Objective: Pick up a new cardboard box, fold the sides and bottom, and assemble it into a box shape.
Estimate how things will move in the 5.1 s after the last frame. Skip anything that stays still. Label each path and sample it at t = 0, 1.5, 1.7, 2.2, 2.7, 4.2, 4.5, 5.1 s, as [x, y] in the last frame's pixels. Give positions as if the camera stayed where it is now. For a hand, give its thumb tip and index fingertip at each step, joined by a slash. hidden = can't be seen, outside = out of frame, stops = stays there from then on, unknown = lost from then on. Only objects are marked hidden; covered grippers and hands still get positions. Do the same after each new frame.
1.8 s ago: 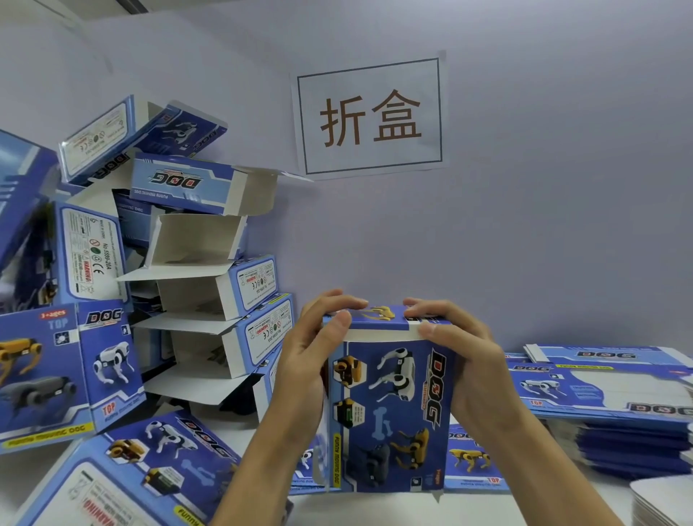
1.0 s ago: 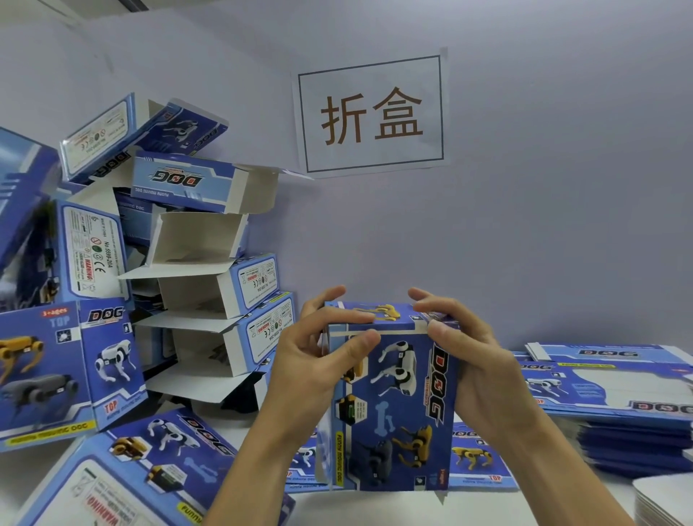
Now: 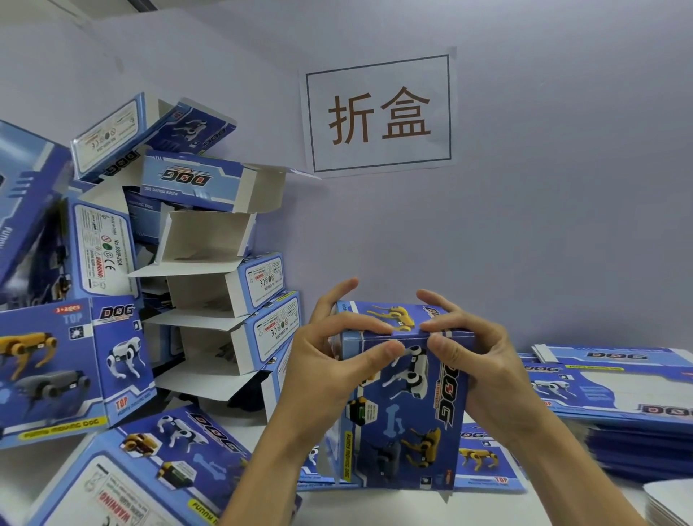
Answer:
blue robot dog cardboard box: [401, 398] [411, 312] [413, 333] [404, 398] [393, 403] [392, 449] [392, 452] [402, 445]
left hand: [397, 346]/[393, 333] [390, 318]/[361, 291] [368, 302]/[350, 286] [402, 341]/[366, 298] [347, 322]/[350, 339] [331, 362]/[340, 351] [346, 345]/[362, 315] [328, 335]/[342, 334]
right hand: [427, 344]/[424, 337] [443, 317]/[421, 331] [431, 350]/[416, 343] [422, 332]/[438, 300] [433, 320]/[433, 329] [451, 373]/[441, 344] [436, 356]/[417, 332] [405, 407]/[421, 308]

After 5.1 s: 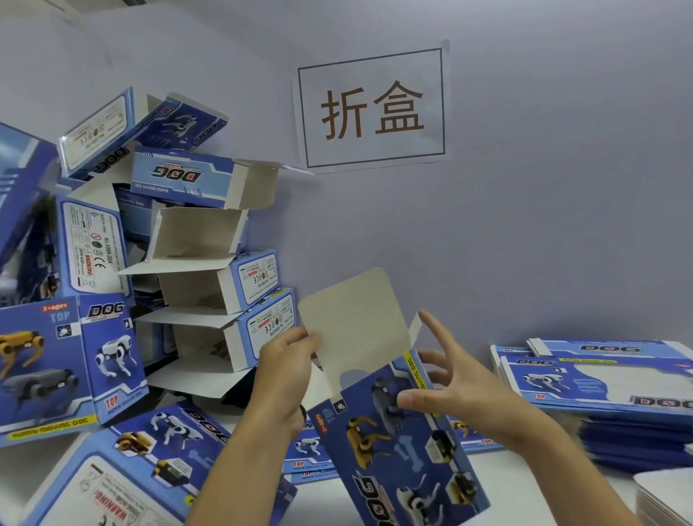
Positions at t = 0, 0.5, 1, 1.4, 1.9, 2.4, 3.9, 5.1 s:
blue robot dog cardboard box: [395, 439] [378, 449] [384, 458] [384, 452] [388, 447] [388, 447] [388, 442] [397, 459]
left hand: [321, 331]/[335, 329] [307, 309]/[317, 312] [353, 309]/[359, 324] [319, 354]/[317, 363] [320, 356]/[333, 358] [326, 356]/[353, 328] [353, 322]/[363, 327] [365, 360]/[370, 331]
right hand: [397, 401]/[414, 303] [394, 421]/[378, 345] [390, 376]/[385, 359] [414, 353]/[395, 363] [437, 376]/[427, 351] [439, 375]/[413, 341] [409, 360]/[423, 312] [414, 347]/[399, 335]

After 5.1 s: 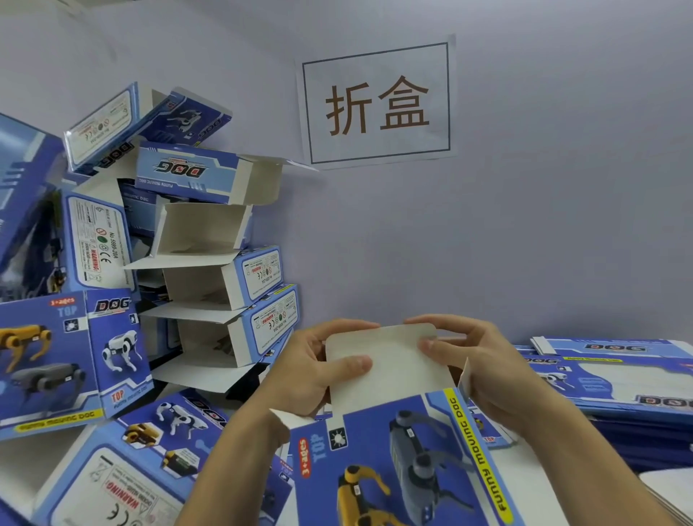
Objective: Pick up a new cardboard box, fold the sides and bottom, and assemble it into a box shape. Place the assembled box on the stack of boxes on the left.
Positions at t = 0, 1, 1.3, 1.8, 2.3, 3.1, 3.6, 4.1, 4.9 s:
blue robot dog cardboard box: [401, 456] [376, 384] [372, 361] [391, 333] [351, 301] [456, 339] [46, 75] hidden hidden
blue robot dog cardboard box: [319, 437] [319, 437] [319, 437] [319, 437] [319, 437] [319, 437] [319, 437] [382, 428] [422, 334]
left hand: [369, 356]/[374, 328] [377, 358]/[352, 309] [375, 358]/[336, 306] [423, 386]/[338, 301] [311, 310]/[347, 308] [396, 316]/[406, 319] [366, 200]/[350, 197] [400, 457]/[383, 438] [450, 399]/[452, 379]
right hand: [418, 343]/[403, 332] [483, 299]/[462, 291] [392, 376]/[415, 306] [421, 313]/[428, 299] [405, 317]/[389, 310] [493, 350]/[477, 357] [435, 394]/[423, 392] [456, 412]/[439, 400] [436, 352]/[434, 355]

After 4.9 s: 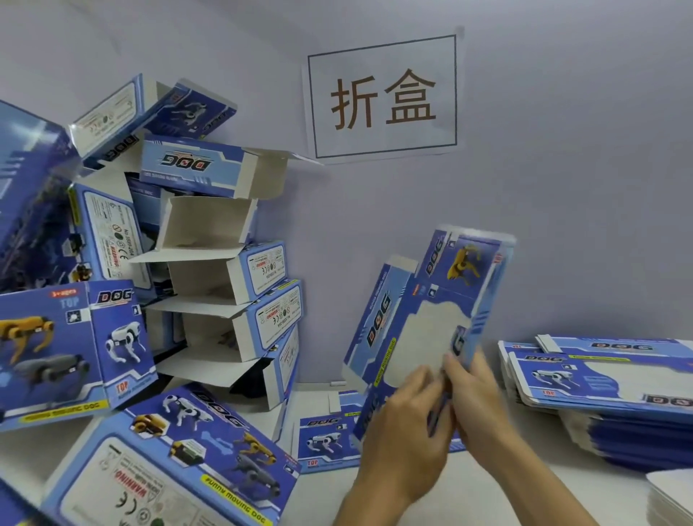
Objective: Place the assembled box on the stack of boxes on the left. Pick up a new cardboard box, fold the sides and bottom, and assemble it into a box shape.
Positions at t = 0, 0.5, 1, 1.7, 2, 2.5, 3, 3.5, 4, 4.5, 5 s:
blue robot dog cardboard box: [428, 331] [421, 364] [415, 366] [425, 341] [415, 339] [399, 352] [396, 363] [438, 360] [406, 357] [428, 366] [423, 356]
left hand: [455, 396]/[457, 376] [363, 320]/[347, 308] [397, 331]/[342, 296] [413, 390]/[430, 374] [451, 367]/[429, 336] [376, 359]/[344, 296] [346, 364]/[345, 286] [446, 443]/[394, 298] [408, 356]/[362, 298] [406, 340]/[384, 291] [403, 335]/[392, 308]
right hand: [441, 348]/[439, 352] [462, 335]/[453, 324] [444, 328]/[438, 319] [435, 321]/[413, 333] [434, 324]/[404, 333] [417, 345]/[405, 356] [430, 350]/[435, 367] [456, 334]/[455, 326] [425, 339]/[417, 289] [439, 305]/[439, 284] [435, 318]/[472, 268]

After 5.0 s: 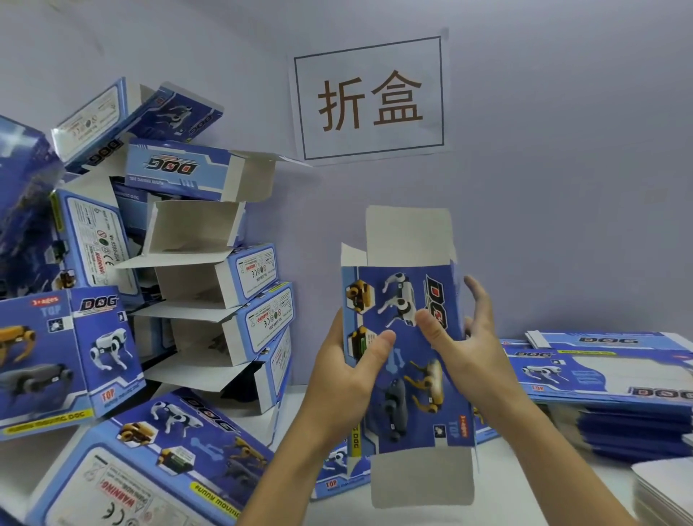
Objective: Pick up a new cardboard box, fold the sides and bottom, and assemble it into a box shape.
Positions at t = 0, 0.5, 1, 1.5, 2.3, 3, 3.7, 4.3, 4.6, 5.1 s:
blue robot dog cardboard box: [407, 356] [401, 368] [390, 376] [399, 373] [414, 381] [403, 390] [391, 384] [389, 383] [423, 351] [426, 427]
left hand: [391, 335]/[381, 308] [394, 299]/[345, 261] [376, 309]/[345, 271] [384, 308]/[344, 263] [346, 298]/[357, 305] [341, 302]/[345, 272] [322, 287]/[350, 283] [296, 276]/[311, 255] [334, 288]/[346, 272] [328, 320]/[331, 307]
right hand: [422, 317]/[460, 267] [418, 329]/[451, 272] [402, 335]/[426, 260] [408, 329]/[431, 257] [437, 268]/[415, 284] [419, 294]/[415, 268] [447, 296]/[413, 296] [417, 312]/[415, 247] [488, 255]/[469, 255] [424, 313]/[400, 340]

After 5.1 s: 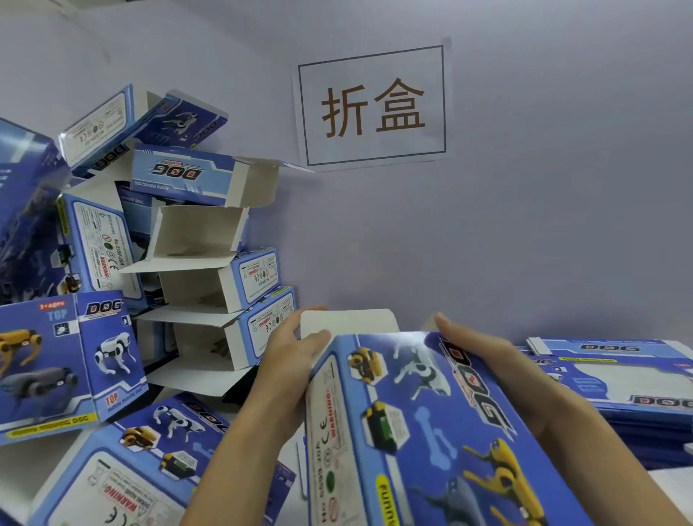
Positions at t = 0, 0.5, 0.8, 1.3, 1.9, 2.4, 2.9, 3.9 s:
blue robot dog cardboard box: [428, 434] [438, 446] [444, 446] [437, 419] [392, 356] [414, 380] [402, 392] [396, 387]
left hand: [330, 326]/[333, 312] [362, 340]/[368, 321] [366, 347]/[366, 336] [303, 312]/[297, 305] [384, 293]/[352, 253] [356, 288]/[356, 304] [338, 307]/[329, 264] [362, 308]/[354, 298]
right hand: [426, 320]/[402, 346] [420, 334]/[408, 325] [417, 343]/[409, 332] [424, 330]/[396, 320] [403, 310]/[428, 245] [463, 271]/[419, 280] [428, 302]/[422, 267] [429, 300]/[412, 294]

